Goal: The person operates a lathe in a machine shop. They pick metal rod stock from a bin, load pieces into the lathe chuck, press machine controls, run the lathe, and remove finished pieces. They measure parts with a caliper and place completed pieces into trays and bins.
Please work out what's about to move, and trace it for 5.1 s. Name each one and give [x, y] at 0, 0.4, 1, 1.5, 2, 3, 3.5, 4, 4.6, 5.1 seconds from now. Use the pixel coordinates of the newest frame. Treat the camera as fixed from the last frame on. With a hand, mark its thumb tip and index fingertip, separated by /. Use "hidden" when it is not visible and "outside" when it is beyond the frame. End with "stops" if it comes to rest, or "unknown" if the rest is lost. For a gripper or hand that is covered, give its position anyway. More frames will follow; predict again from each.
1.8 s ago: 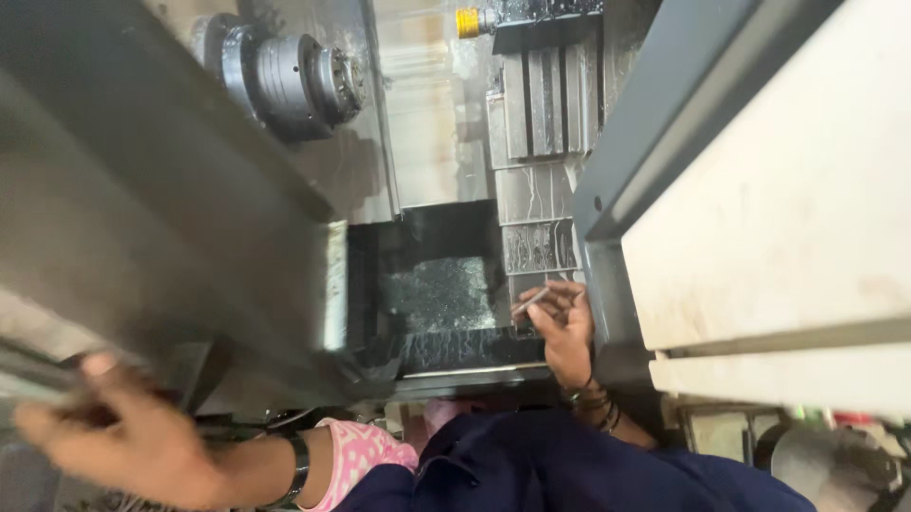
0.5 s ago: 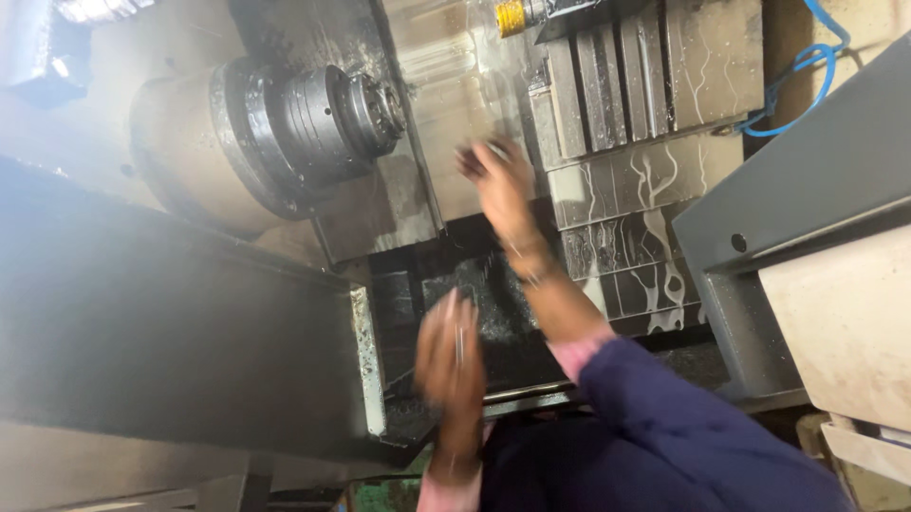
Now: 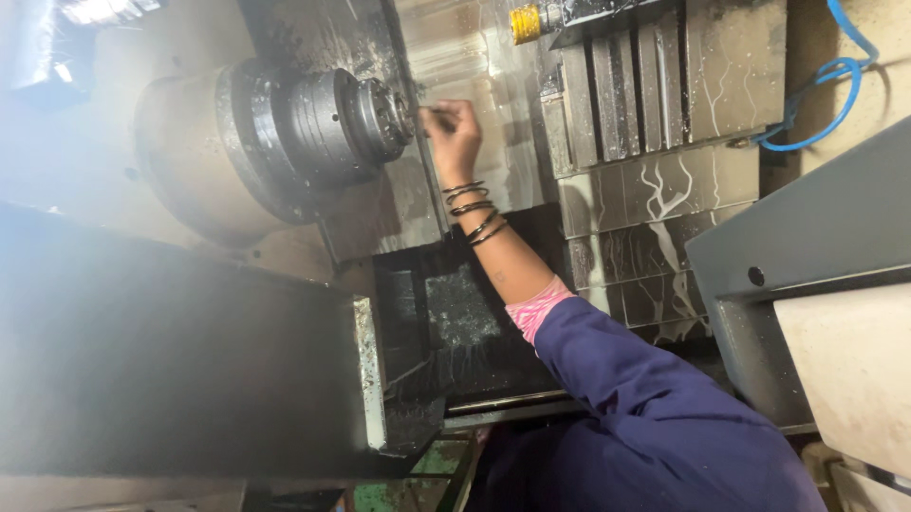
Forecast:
sliding lathe door with window and steel handle: [164, 377] [164, 377] [350, 363] [451, 399] outside outside outside hidden hidden hidden
dark metal rod blank: [433, 111] [414, 116] hidden hidden hidden hidden hidden hidden hidden hidden
short machined steel pin: [474, 397] [484, 427] [507, 497] [696, 424] outside outside outside outside outside outside
left hand: [334, 490]/[322, 478] [304, 503]/[294, 493] outside/[524, 489] [703, 449]/[697, 414] outside outside outside outside outside outside
right hand: [417, 100]/[431, 92] [420, 138]/[414, 96] outside outside outside outside outside outside outside outside

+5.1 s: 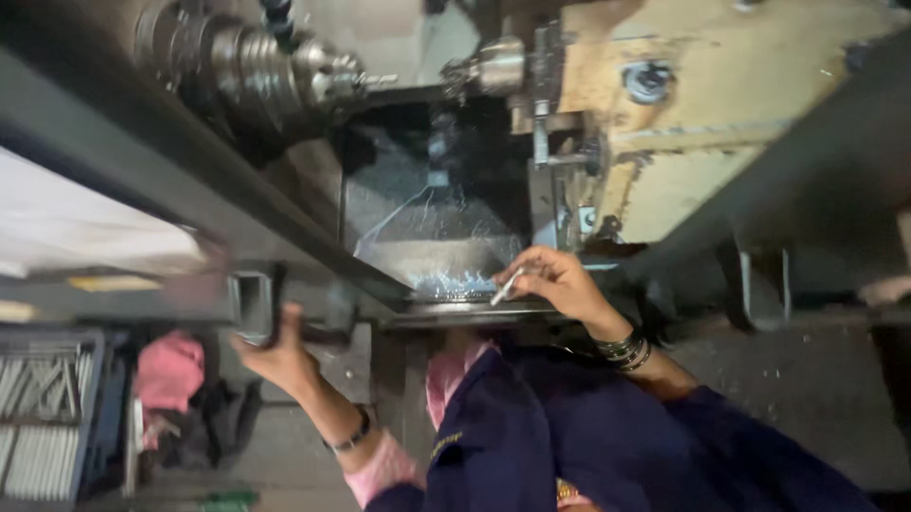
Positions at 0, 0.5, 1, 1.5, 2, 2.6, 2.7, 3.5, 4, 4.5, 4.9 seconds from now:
short machined steel pin: [508, 286] [574, 229] [537, 232] [426, 249] [432, 173] [392, 90] [392, 89] [387, 90] hidden hidden hidden
grey sliding lathe door with paper sheet: [128, 242] [77, 224] [77, 224] [77, 224] [77, 224] [74, 230] [73, 231] [74, 233] [278, 205] [462, 172] [473, 191]
short machined steel pin: [377, 80] [377, 80] [406, 148] [380, 258] [225, 402] [227, 349] [232, 345] [258, 346] [375, 361] [574, 368] [612, 380]
left hand: [295, 304]/[267, 307] [379, 131]/[382, 118] [428, 154]/[423, 165] [396, 244]/[408, 247] [191, 420]/[209, 400] [253, 352]/[253, 335] [260, 352]/[254, 331] [284, 350]/[280, 329] [388, 336]/[391, 319] [553, 342]/[566, 325] [576, 336]/[576, 308]
right hand: [522, 282]/[514, 272] [587, 219]/[587, 210] [528, 229]/[525, 216] [418, 258]/[413, 229] [423, 178]/[425, 153] [405, 89]/[409, 82] [395, 91]/[400, 84] [373, 81]/[377, 80] outside outside [845, 439]/[854, 432]

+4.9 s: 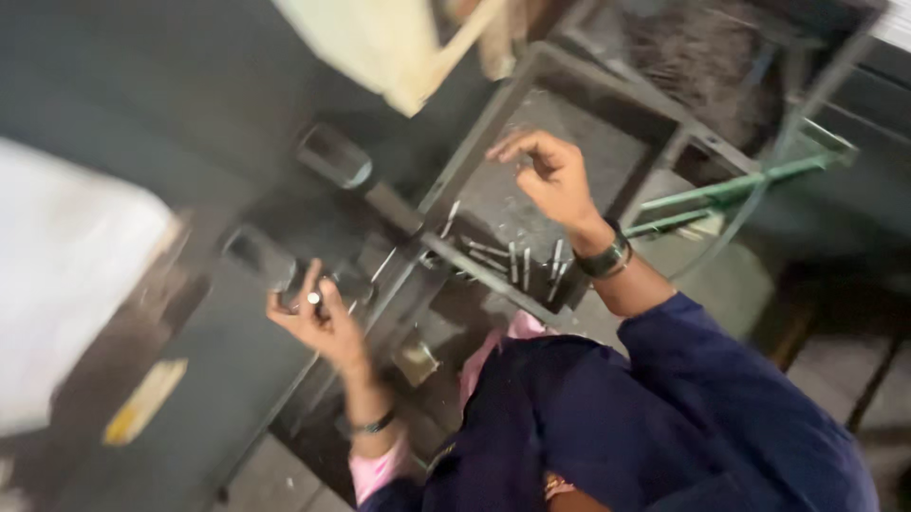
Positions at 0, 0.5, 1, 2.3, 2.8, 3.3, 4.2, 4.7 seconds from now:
air blow gun: [791, 64] [791, 64] [791, 64] [809, 71] [671, 381] outside [705, 325] [762, 301]
short machined steel pin: [313, 299] [440, 260] [470, 259] [448, 358] [481, 447] outside [488, 441] [510, 393]
left hand: [328, 288]/[314, 271] [422, 271]/[440, 223] [481, 259]/[489, 230] [436, 345]/[444, 329] [461, 438]/[463, 421] outside/[448, 504] unknown
right hand: [516, 171]/[508, 163] [483, 284]/[476, 249] [499, 264]/[509, 253] [776, 53]/[848, 37] [697, 400]/[669, 364] outside [686, 315]/[678, 277] [726, 315]/[698, 294]

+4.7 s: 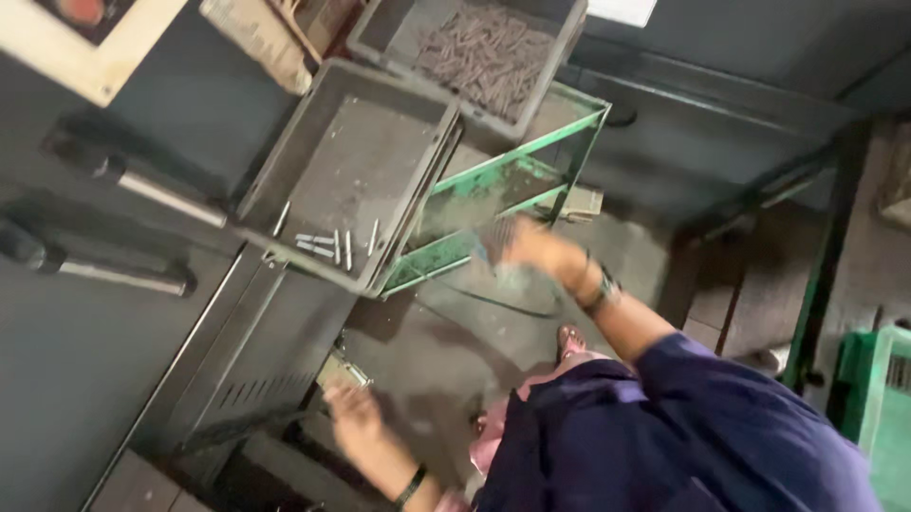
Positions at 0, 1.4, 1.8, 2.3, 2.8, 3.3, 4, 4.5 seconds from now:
short machined steel pin: [349, 377] [454, 168] [717, 139] [862, 266] [873, 291] [890, 274] outside outside
left hand: [342, 397]/[332, 385] [462, 164]/[455, 159] [716, 133]/[727, 118] [861, 262]/[886, 253] [870, 287]/[892, 290] [886, 269]/[906, 271] outside outside
right hand: [499, 266]/[475, 252] [509, 46]/[521, 19] [841, 253]/[842, 255] outside outside outside outside outside

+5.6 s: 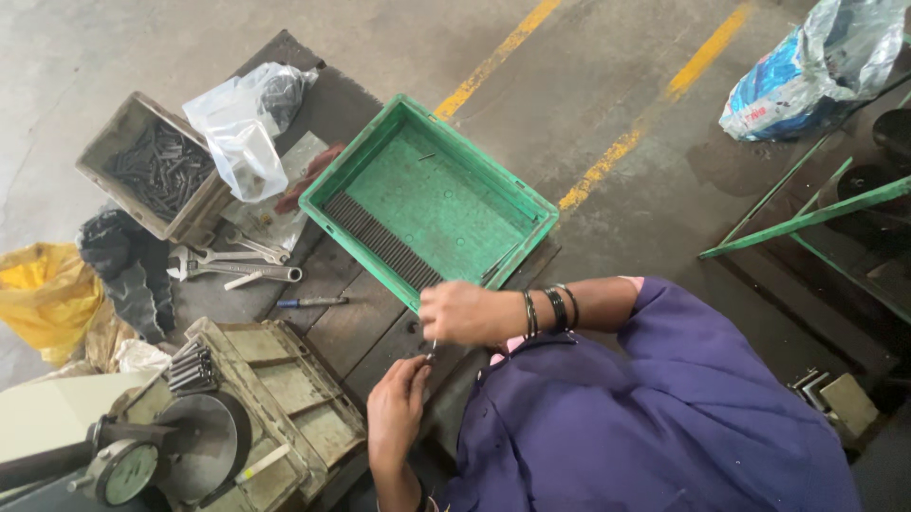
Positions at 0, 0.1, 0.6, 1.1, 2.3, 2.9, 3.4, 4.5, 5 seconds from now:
short machined steel pin: [426, 360] [409, 356] [403, 309] [397, 320] [378, 306] [365, 323] [408, 338] [268, 389] [224, 365]
thin plug gauge pin: [433, 346] [421, 288] [416, 292] [408, 303] [407, 299] [436, 249] hidden hidden hidden
left hand: [420, 366]/[420, 358] [410, 362]/[408, 349] [410, 312]/[399, 298] [400, 327]/[388, 313] [367, 316]/[355, 306] [361, 325]/[344, 316] [401, 353]/[378, 337] outside outside
right hand: [439, 340]/[440, 332] [434, 319]/[435, 311] [424, 294]/[414, 285] [420, 303]/[407, 295] [413, 300]/[408, 295] [433, 254]/[432, 247] [416, 344]/[400, 336] [285, 399]/[267, 390] [231, 380]/[222, 372]

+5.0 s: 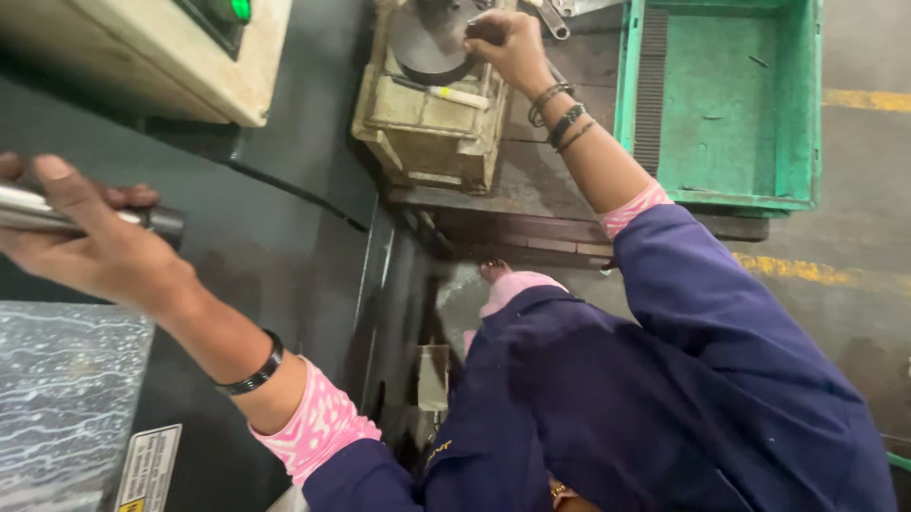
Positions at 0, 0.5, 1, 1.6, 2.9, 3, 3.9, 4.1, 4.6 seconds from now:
short machined steel pin: [475, 27] [459, 28] [462, 27] [464, 32] [454, 35] [477, 40] [648, 76] [650, 68] hidden
left hand: [51, 167]/[27, 163] [54, 174]/[26, 177] [74, 166]/outside [71, 169]/outside [73, 177]/outside [72, 182]/outside [425, 265]/[379, 268] [515, 311]/[483, 304] outside
right hand: [466, 44]/[468, 31] [455, 44]/[456, 29] [455, 36]/[460, 22] [454, 34]/[463, 24] [446, 38]/[463, 28] unknown

